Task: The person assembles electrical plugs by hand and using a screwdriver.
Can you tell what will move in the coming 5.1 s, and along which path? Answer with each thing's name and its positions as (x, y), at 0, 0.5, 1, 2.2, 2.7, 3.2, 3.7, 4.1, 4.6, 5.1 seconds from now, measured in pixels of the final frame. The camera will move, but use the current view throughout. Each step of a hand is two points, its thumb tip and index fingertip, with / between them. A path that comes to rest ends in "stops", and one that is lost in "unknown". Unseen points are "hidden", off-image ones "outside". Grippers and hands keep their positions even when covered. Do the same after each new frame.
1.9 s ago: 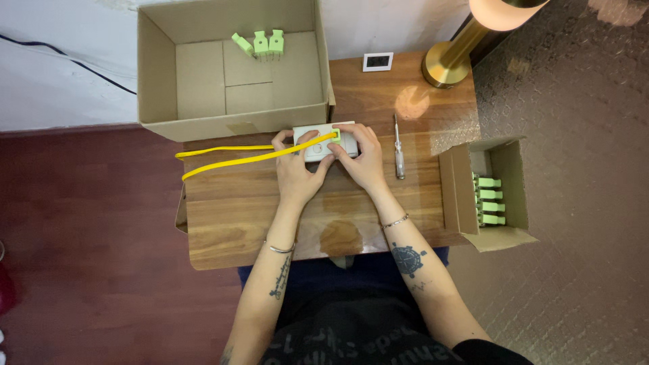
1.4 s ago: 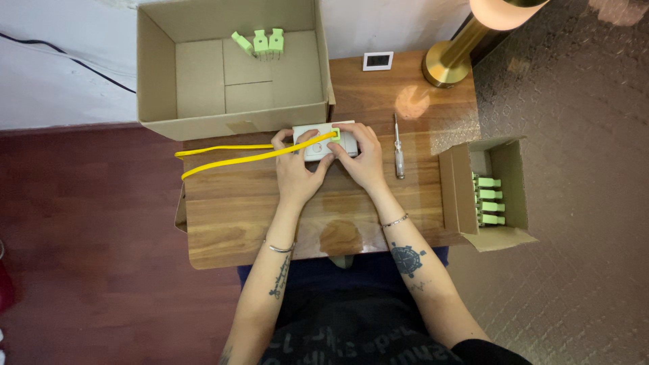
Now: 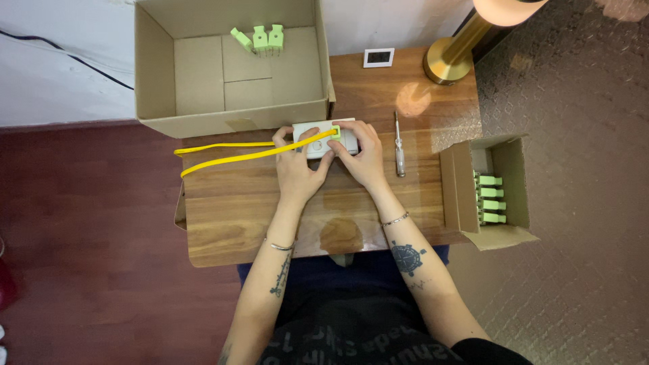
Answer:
yellow cable: (248, 156) (248, 156) (248, 156) (248, 156) (248, 156) (248, 156) (248, 156) (248, 156) (249, 158) (254, 170)
green plug base: (336, 131) (335, 131) (335, 131) (335, 130) (335, 130) (335, 131) (335, 132) (335, 131) (335, 133) (350, 155)
green plug cover: (336, 137) (335, 137) (335, 137) (335, 136) (335, 136) (335, 138) (335, 138) (335, 138) (335, 139) (350, 153)
left hand: (335, 153)/(317, 129) (332, 153)/(318, 131) (329, 151)/(319, 129) (313, 141)/(302, 131) (321, 142)/(307, 129) (323, 144)/(310, 128) (332, 157)/(320, 125) (334, 157)/(321, 126) (335, 156)/(320, 127) (333, 171)/(330, 162)
right hand: (327, 141)/(334, 123) (327, 141)/(333, 124) (327, 141)/(333, 124) (326, 141)/(333, 124) (326, 140)/(332, 124) (326, 142)/(333, 124) (328, 144)/(331, 125) (327, 143)/(332, 127) (329, 143)/(333, 126) (346, 163)/(350, 143)

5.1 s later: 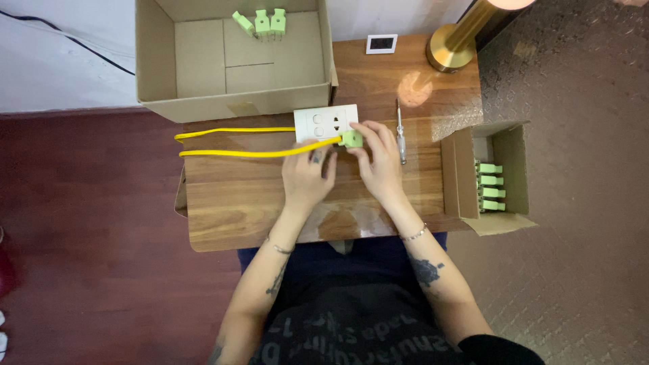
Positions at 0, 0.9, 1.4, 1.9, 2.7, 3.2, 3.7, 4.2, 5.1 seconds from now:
green plug base: (352, 140) (361, 167) stops
green plug cover: (352, 138) (361, 166) stops
clear-handled screwdriver: (401, 132) (400, 131) (408, 135) (411, 136) (414, 142) (378, 151) (371, 153) stops
left hand: (334, 156)/(331, 147) (365, 173)/(355, 160) stops
right hand: (348, 148)/(351, 127) (393, 150)/(408, 145) (403, 145)/(411, 149) (403, 146)/(409, 142) (399, 144)/(403, 136) (371, 150)/(379, 144) (363, 154)/(371, 148) (373, 156)/(357, 149) (359, 165)/(357, 138)

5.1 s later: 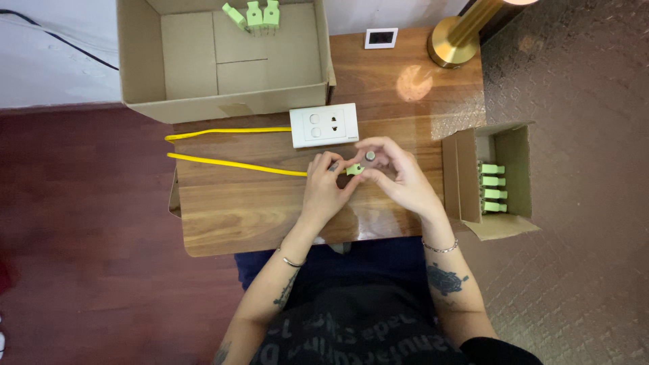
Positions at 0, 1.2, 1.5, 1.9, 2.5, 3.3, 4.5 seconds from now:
clear-handled screwdriver: (367, 159) (368, 159) (371, 163) (369, 156) (367, 161) (368, 158) (404, 126)
right hand: (360, 170)/(358, 142) (373, 158)/(354, 152) (354, 175)/(364, 156) (372, 158)/(356, 148) (358, 171)/(361, 158) (360, 164)/(360, 151) (402, 150)/(401, 146)

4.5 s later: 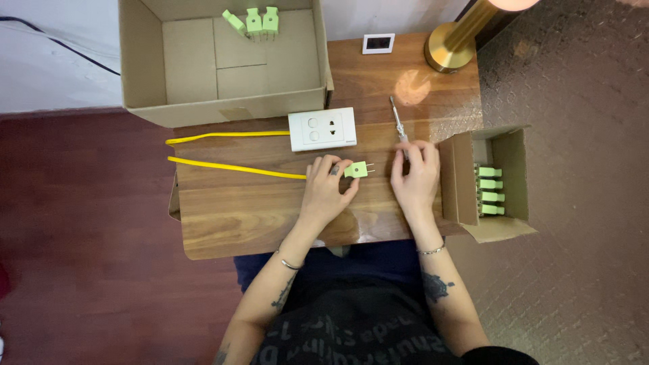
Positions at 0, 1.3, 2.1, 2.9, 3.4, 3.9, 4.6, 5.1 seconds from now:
green plug cover: (356, 169) (354, 177) (366, 157) (361, 163) (374, 151) stops
left hand: (356, 181)/(351, 166) (333, 183)/(334, 181) stops
right hand: (399, 153)/(398, 149) (357, 185)/(358, 170) (372, 164)/(370, 151) (372, 167)/(364, 163) (381, 160)/(374, 154) (373, 170)/(370, 169) (369, 176)/(368, 175) (380, 167)/(379, 166)

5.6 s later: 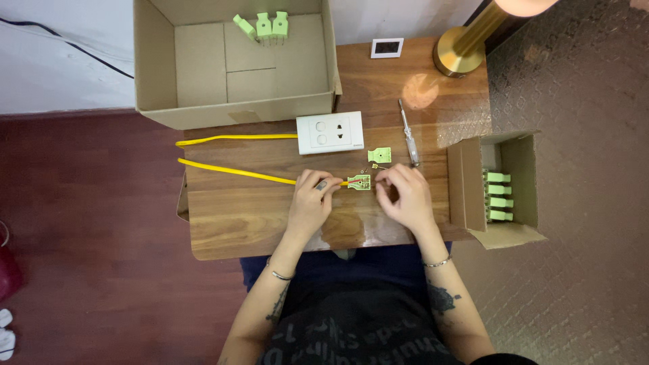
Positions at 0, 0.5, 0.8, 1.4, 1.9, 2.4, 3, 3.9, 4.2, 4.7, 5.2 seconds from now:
left hand: (339, 185)/(340, 184) (339, 184)/(341, 184) (339, 184)/(341, 184) (339, 185)/(341, 184) (338, 183)/(338, 182) (325, 163)/(330, 162) (363, 191)/(359, 175) stops
right hand: (376, 186)/(378, 182) (374, 190)/(377, 186) (379, 184)/(379, 183) (380, 179)/(378, 173) (368, 190)/(370, 176) (368, 190)/(370, 176) (387, 174)/(386, 172) (374, 186)/(374, 186) (373, 185)/(374, 184) (390, 169)/(389, 166) (384, 173)/(385, 174)

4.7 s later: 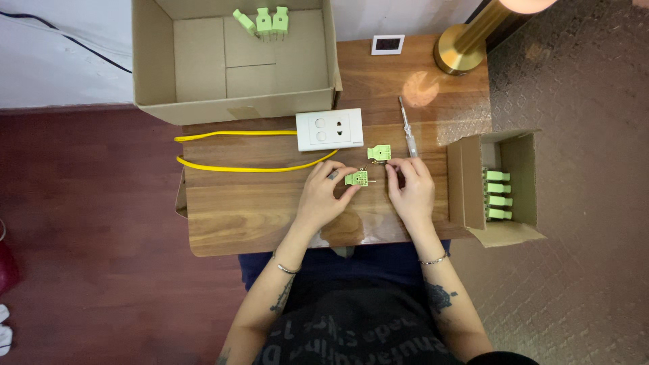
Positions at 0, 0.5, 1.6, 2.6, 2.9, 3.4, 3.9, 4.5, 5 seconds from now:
green plug cover: (379, 152) (379, 152) (378, 153) (381, 151) (380, 151) (376, 156) (357, 177) stops
metal plug prong: (380, 162) (374, 168) (370, 175) (370, 176) (371, 176) (369, 176) (372, 176) hidden hidden
left hand: (358, 186)/(355, 173) (358, 187)/(355, 172) (358, 187)/(355, 172) (358, 187)/(355, 173) (358, 186)/(355, 172) (355, 187)/(354, 158) (353, 190)/(351, 153) (355, 186)/(353, 171) (359, 185)/(358, 177)
right hand: (389, 167)/(389, 164) (383, 171)/(384, 171) (383, 164)/(381, 150) (382, 157)/(387, 147) (378, 163)/(390, 146) (374, 168)/(382, 151) (361, 186)/(361, 169) (360, 189)/(359, 175) (366, 187)/(367, 178)

